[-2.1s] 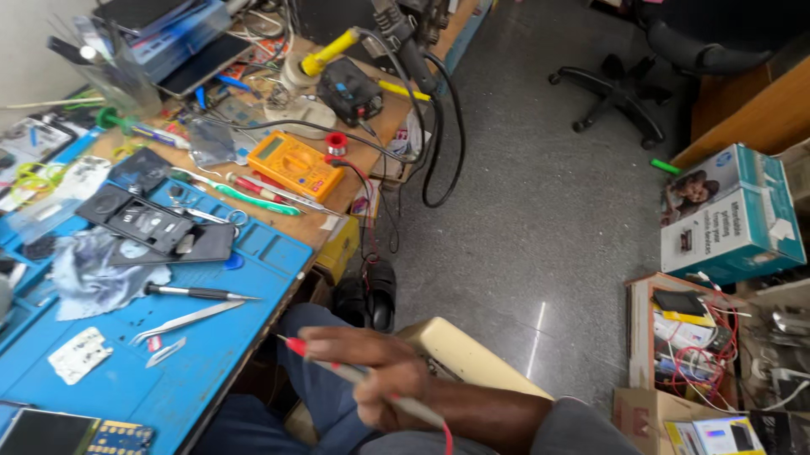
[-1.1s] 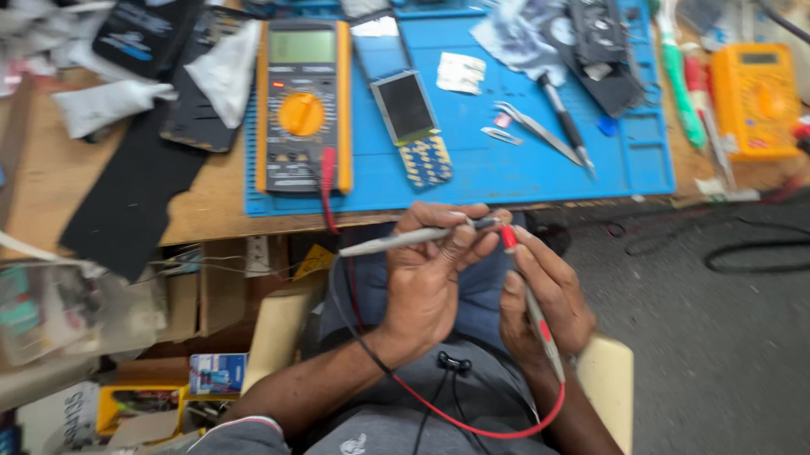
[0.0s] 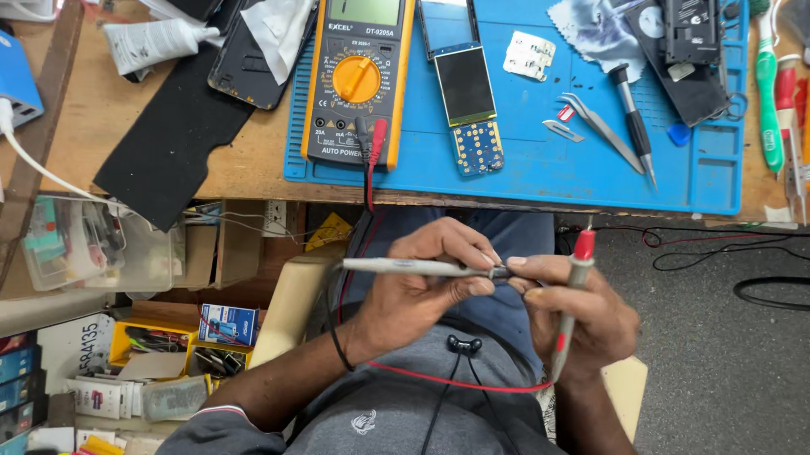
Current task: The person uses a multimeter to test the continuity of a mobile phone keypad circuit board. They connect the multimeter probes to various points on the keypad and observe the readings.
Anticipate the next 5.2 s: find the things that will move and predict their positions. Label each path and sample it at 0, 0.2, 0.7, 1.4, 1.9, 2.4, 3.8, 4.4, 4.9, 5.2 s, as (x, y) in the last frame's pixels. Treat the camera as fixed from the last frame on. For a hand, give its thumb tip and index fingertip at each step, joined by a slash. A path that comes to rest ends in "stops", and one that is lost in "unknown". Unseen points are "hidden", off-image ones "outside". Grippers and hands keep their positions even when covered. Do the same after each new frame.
grey multimeter probe with red tip and red lead: (571, 303) (657, 296) (621, 225) (575, 199) (563, 197) (559, 196) (566, 205) stops
grey multimeter probe with black lead: (418, 267) (395, 258) (408, 206) (412, 196) (417, 201) (416, 200) (427, 193) stops
left hand: (487, 278)/(480, 262) (466, 232)/(458, 215) (448, 184)/(442, 169) (449, 182)/(445, 166) (447, 184)/(448, 169) (447, 183)/(447, 168) (464, 176)/(463, 163) stops
right hand: (538, 276)/(560, 279) (655, 303)/(624, 233) (571, 201)/(583, 179) (515, 178)/(524, 170) (504, 176)/(512, 167) (500, 173)/(508, 165) (512, 172)/(517, 169) stops

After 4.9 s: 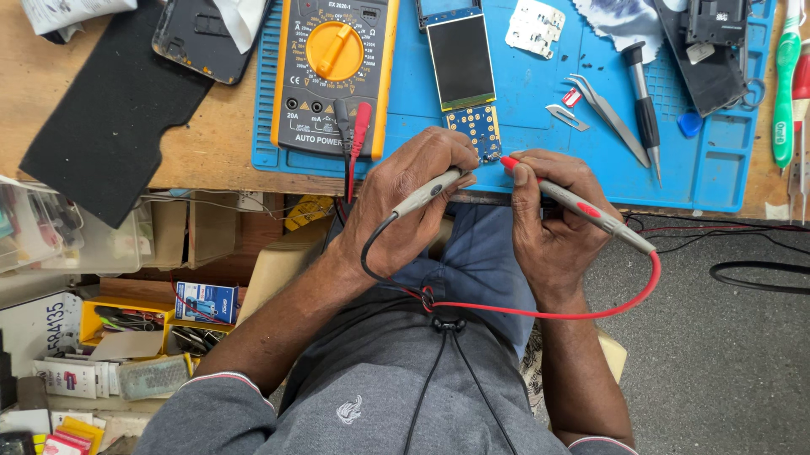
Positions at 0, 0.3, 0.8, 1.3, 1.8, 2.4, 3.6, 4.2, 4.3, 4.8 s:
grey multimeter probe with red tip and red lead: (577, 206) (578, 205) (586, 202) (579, 200) (576, 199) (575, 197) (570, 197) (561, 198) stops
grey multimeter probe with black lead: (429, 192) (428, 190) (427, 189) (429, 191) (430, 190) (424, 187) (410, 193) stops
left hand: (464, 178)/(469, 161) (465, 178)/(468, 163) (465, 173)/(465, 158) (464, 174)/(466, 159) (463, 172)/(466, 160) (462, 167)/(462, 155) (450, 173)/(447, 156) (453, 173)/(448, 158) (452, 173)/(447, 158) (448, 167)/(443, 151)
right hand: (518, 166)/(525, 162) (520, 166)/(527, 162) (525, 166)/(535, 160) (520, 166)/(529, 160) (517, 164)/(527, 158) (515, 160)/(524, 156) (512, 164)/(521, 157) (501, 162)/(509, 157) stops

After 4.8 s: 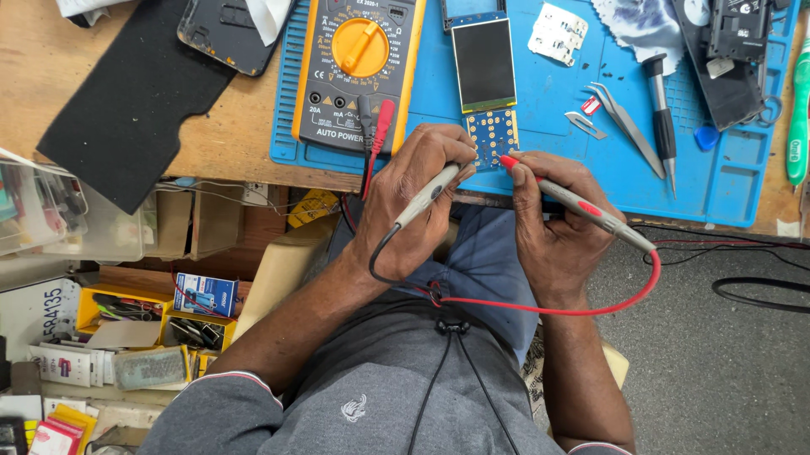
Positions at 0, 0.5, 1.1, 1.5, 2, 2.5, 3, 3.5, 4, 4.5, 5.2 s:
grey multimeter probe with red tip and red lead: (578, 203) (586, 187) (581, 194) (577, 193) (574, 194) (604, 191) (598, 191) (578, 207) (565, 203) (564, 203) (566, 218)
grey multimeter probe with black lead: (429, 195) (429, 195) (433, 200) (432, 198) (433, 197) (437, 196) (436, 195) (437, 192) (438, 193) (436, 193) (441, 208)
right hand: (517, 166)/(525, 161) (521, 157)/(528, 156) (518, 159)/(527, 154) (515, 157)/(523, 156) (512, 157)/(521, 156) (545, 153)/(550, 156) (538, 153)/(547, 153) (517, 166)/(527, 161) (503, 170)/(514, 163) (499, 172)/(514, 163) (507, 174)/(515, 161)

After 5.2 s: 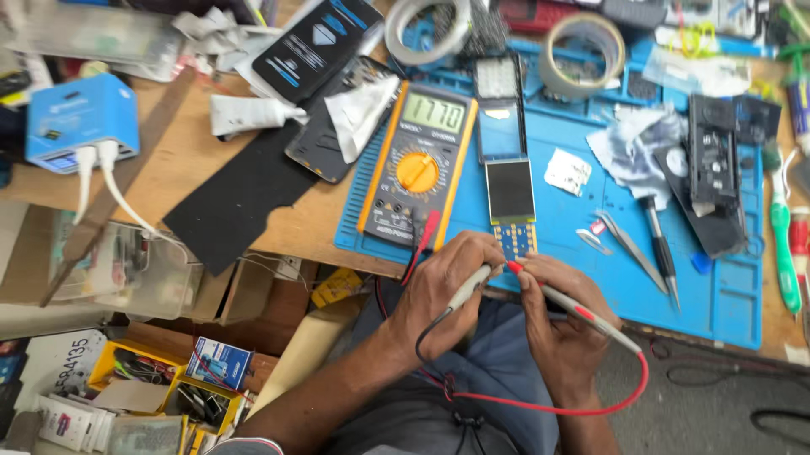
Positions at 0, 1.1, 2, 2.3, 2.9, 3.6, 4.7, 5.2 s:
grey multimeter probe with red tip and red lead: (573, 307) (587, 295) (584, 297) (582, 298) (582, 299) (583, 299) (604, 297) (600, 300)
grey multimeter probe with black lead: (470, 288) (463, 274) (459, 274) (469, 269) (475, 270) (477, 269) (493, 259) (493, 261)
left hand: (489, 261)/(499, 250) (482, 256)/(489, 245) (489, 254)/(491, 243) (502, 253)/(502, 240) (502, 253)/(506, 242) (500, 254)/(507, 243) (520, 255)/(523, 243) (522, 256)/(525, 243)
right hand: (524, 265)/(530, 256) (534, 257)/(541, 253) (531, 258)/(538, 253) (532, 258)/(537, 254) (531, 260)/(537, 256) (533, 259)/(538, 255) (552, 261)/(561, 257) (549, 264)/(556, 260)

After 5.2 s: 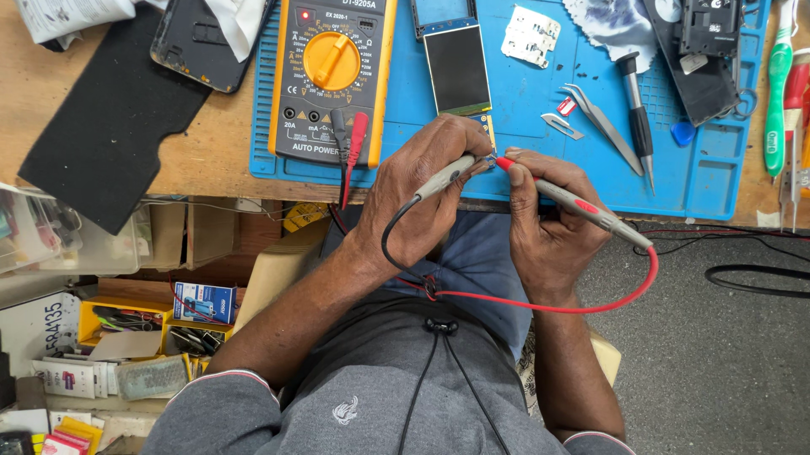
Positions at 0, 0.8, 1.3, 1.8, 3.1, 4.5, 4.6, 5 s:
grey multimeter probe with red tip and red lead: (575, 202) (575, 204) (575, 207) (570, 207) (583, 224) (562, 223) stops
grey multimeter probe with black lead: (448, 174) (449, 176) (449, 176) (452, 174) (400, 225) (405, 226) stops
left hand: (481, 163)/(482, 147) (478, 162)/(479, 147) (479, 163)/(478, 149) (479, 164)/(480, 148) (447, 198)/(445, 188) (441, 200)/(449, 188) stops
right hand: (516, 169)/(524, 163) (517, 168)/(523, 165) (514, 171)/(523, 169) (515, 171)/(519, 169) (528, 182)/(534, 182) (503, 188)/(514, 184) stops

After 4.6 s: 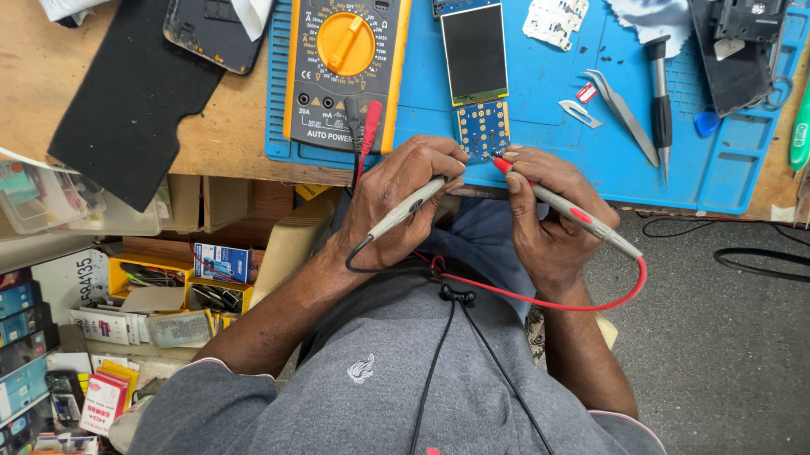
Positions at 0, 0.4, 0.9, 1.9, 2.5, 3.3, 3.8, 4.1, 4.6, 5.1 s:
grey multimeter probe with red tip and red lead: (570, 209) (568, 211) (568, 212) (587, 202) stops
grey multimeter probe with black lead: (408, 207) (409, 207) (407, 206) (443, 181) (444, 184) (447, 186) (448, 185) (448, 185) (439, 178) (446, 175)
left hand: (446, 181)/(454, 170) (446, 181)/(454, 170) (447, 180)/(454, 170) (488, 163)/(485, 150) (489, 168)/(488, 157) (489, 170)/(490, 158) (489, 169)/(488, 158) (489, 169)/(489, 157) (489, 165)/(487, 152) (491, 161)/(488, 147)
right hand: (510, 170)/(521, 167) (509, 169)/(517, 167) (509, 169)/(517, 166) (529, 165)/(538, 160) (528, 167)/(538, 165) (524, 166)/(530, 165) (522, 165)/(528, 164) (521, 166)/(527, 165) (527, 166)/(534, 163) (525, 166)/(534, 161)

